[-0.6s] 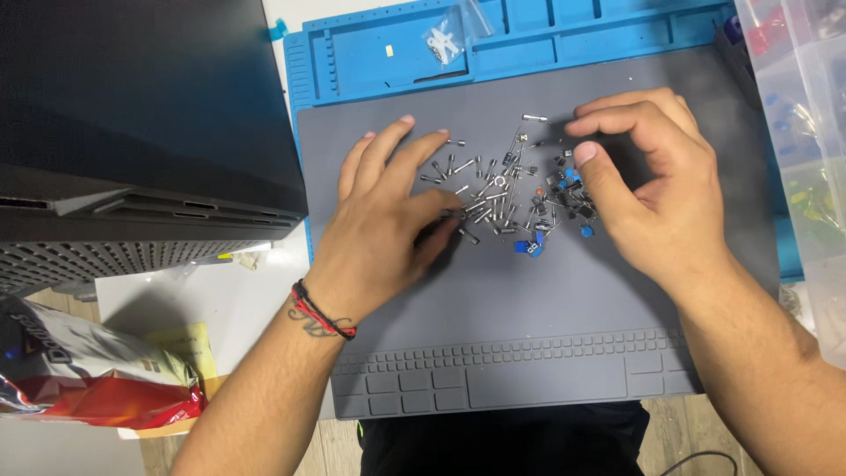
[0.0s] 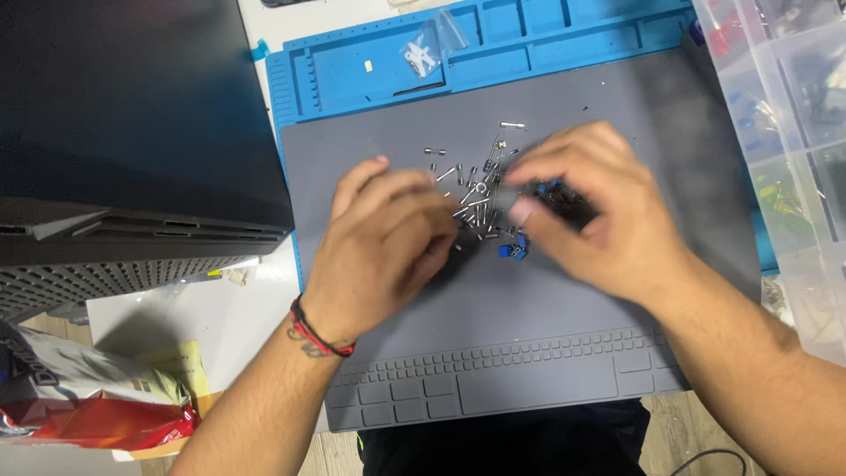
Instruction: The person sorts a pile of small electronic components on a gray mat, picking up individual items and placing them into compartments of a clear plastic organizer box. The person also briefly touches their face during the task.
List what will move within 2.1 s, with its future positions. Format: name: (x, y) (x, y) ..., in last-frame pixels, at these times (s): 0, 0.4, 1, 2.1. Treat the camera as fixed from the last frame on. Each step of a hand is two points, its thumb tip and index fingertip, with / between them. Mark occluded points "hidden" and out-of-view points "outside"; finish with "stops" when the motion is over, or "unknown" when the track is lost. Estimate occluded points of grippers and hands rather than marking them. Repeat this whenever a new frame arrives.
small black cylindrical component: hidden (474, 238) (492, 244) hidden
left hand: (450, 237)/(450, 233) (466, 249)/(461, 249) (476, 255)/(479, 248) (448, 289)/(432, 222)
right hand: (512, 210)/(512, 190) (486, 247)/(488, 238) (498, 245)/(511, 249) outside

